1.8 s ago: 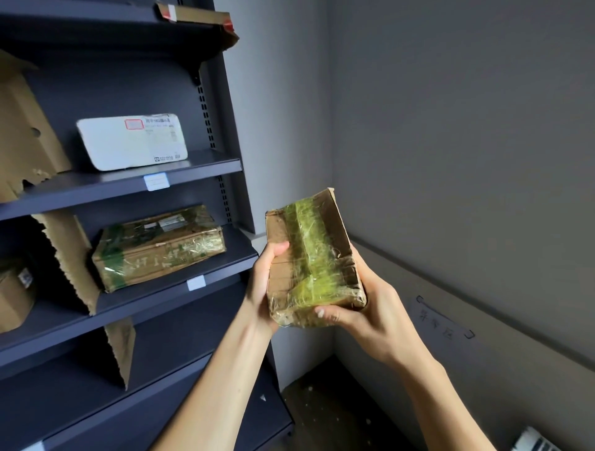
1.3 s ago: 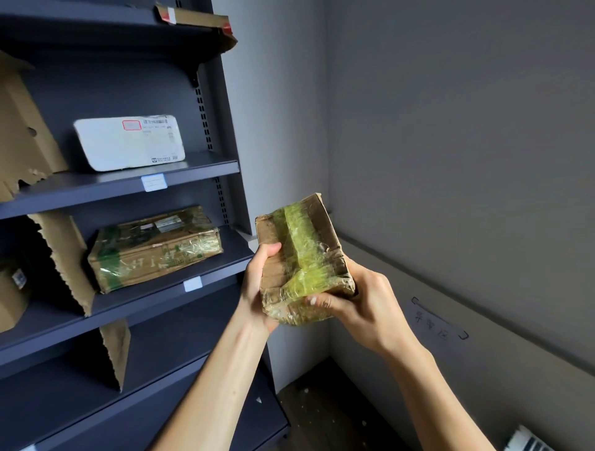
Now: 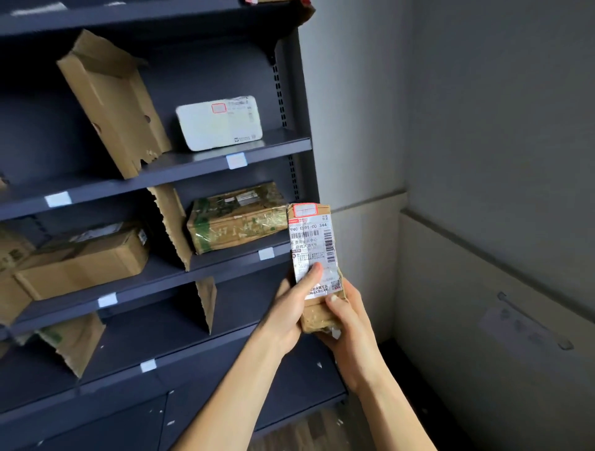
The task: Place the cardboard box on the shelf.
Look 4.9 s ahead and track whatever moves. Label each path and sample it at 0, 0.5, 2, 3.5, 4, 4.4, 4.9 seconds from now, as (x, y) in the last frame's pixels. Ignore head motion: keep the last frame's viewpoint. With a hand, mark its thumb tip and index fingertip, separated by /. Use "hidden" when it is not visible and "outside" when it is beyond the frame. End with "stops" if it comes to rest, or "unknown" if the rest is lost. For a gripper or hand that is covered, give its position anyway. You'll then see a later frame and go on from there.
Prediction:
narrow cardboard box with yellow tape: (315, 267) (209, 306) outside outside outside outside outside
left hand: (323, 269)/(327, 268) (201, 308)/(200, 293) outside outside outside outside (9, 409)/(35, 413)
right hand: (324, 298)/(324, 275) (199, 307)/(212, 284) outside outside outside outside outside/(29, 418)

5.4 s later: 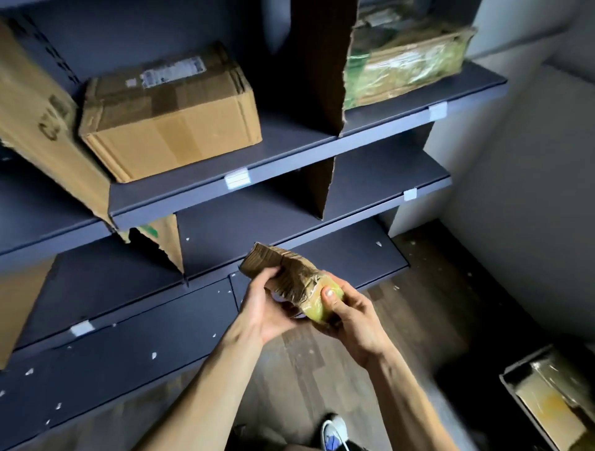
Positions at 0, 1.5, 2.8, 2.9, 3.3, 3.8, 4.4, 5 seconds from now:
narrow cardboard box with yellow tape: (291, 283) (417, 231) outside outside outside outside outside outside
left hand: (285, 267)/(308, 272) (407, 224)/(418, 235) outside outside outside outside outside outside
right hand: (322, 290)/(317, 275) (457, 224)/(441, 220) outside outside outside outside outside outside

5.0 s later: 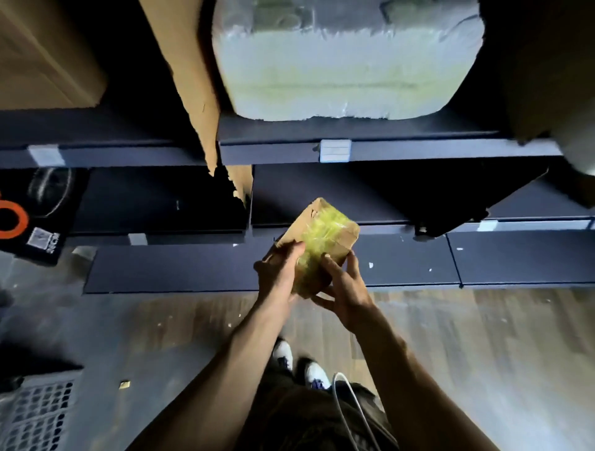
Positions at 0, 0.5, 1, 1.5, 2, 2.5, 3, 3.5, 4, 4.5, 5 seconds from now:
narrow cardboard box with yellow tape: (318, 244) (338, 245) (322, 264) (327, 268) (342, 264) (325, 191) (312, 186) (300, 155) (298, 155) (298, 155) hidden
left hand: (306, 242)/(294, 246) (279, 217)/(283, 227) (287, 221)/(290, 232) (300, 258)/(304, 230) (303, 261)/(301, 243) (323, 222)/(318, 211) (331, 210)/(318, 178) (322, 191)/(306, 167) (348, 207)/(338, 200) (580, 391)/(581, 381) outside
right hand: (323, 255)/(329, 248) (359, 259)/(327, 260) (360, 259)/(345, 260) (380, 266)/(353, 276) (392, 260)/(398, 255) (355, 221)/(370, 216) (349, 228)/(353, 225) (316, 186)/(326, 182) (365, 217)/(372, 211) outside outside

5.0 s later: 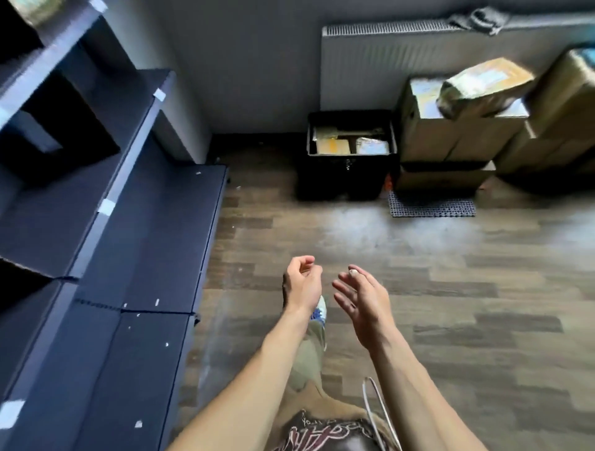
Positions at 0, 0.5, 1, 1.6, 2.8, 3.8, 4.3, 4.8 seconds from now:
wider cardboard box with black print and shipping label: (372, 147) (372, 147) (372, 147) (372, 147) (370, 146) outside outside outside
left hand: (315, 270)/(314, 261) (370, 134)/(370, 133) (378, 87)/(376, 88) (363, 107)/(365, 108) (361, 147)/(358, 147) outside outside outside
right hand: (350, 273)/(347, 267) (385, 139)/(382, 140) (398, 87)/(393, 91) (394, 114)/(394, 120) (377, 142)/(377, 141) outside outside outside

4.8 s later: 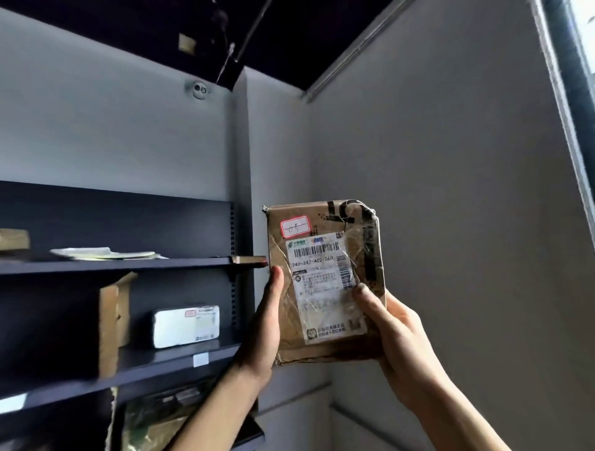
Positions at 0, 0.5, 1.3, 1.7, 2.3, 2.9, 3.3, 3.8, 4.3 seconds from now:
wider cardboard box with black print and shipping label: (324, 282) (244, 284) (185, 280) (172, 297) (170, 298) outside outside hidden hidden
left hand: (284, 264)/(304, 259) (193, 264)/(225, 257) (166, 329)/(165, 270) (131, 309)/(141, 295) (162, 317)/(134, 305) outside outside unknown
right hand: (359, 290)/(341, 277) (278, 293)/(267, 273) (241, 292)/(212, 301) (233, 298)/(203, 304) (184, 310)/(188, 302) outside outside outside unknown

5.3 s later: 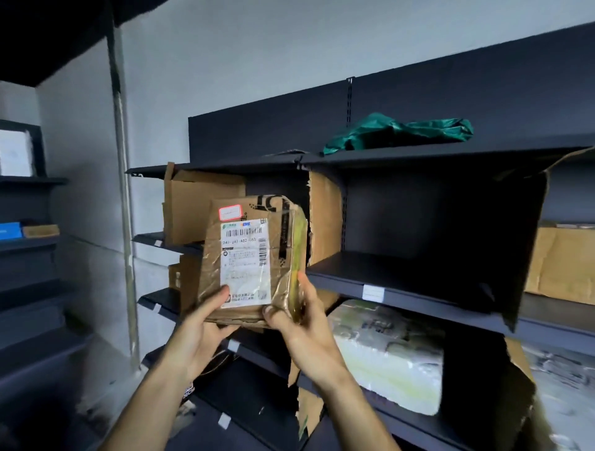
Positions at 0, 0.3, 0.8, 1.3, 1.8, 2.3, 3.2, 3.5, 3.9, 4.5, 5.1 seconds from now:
wider cardboard box with black print and shipping label: (253, 260) (230, 259) (243, 213) (252, 219) (258, 233) (251, 232) (246, 230) (243, 230) (243, 230) hidden hidden
left hand: (233, 289)/(237, 275) (204, 277)/(209, 267) (225, 221)/(223, 221) (235, 219)/(234, 216) (231, 233)/(236, 215) (225, 229)/(227, 214) (227, 234)/(228, 213) (236, 230)/(238, 211) (282, 242)/(291, 218) unknown
right hand: (260, 313)/(291, 267) (223, 293)/(254, 262) (243, 231)/(264, 221) (235, 218)/(253, 208) (227, 226)/(242, 216) (217, 224)/(231, 216) (221, 230)/(234, 214) (230, 225)/(247, 208) (292, 245)/(316, 215) unknown

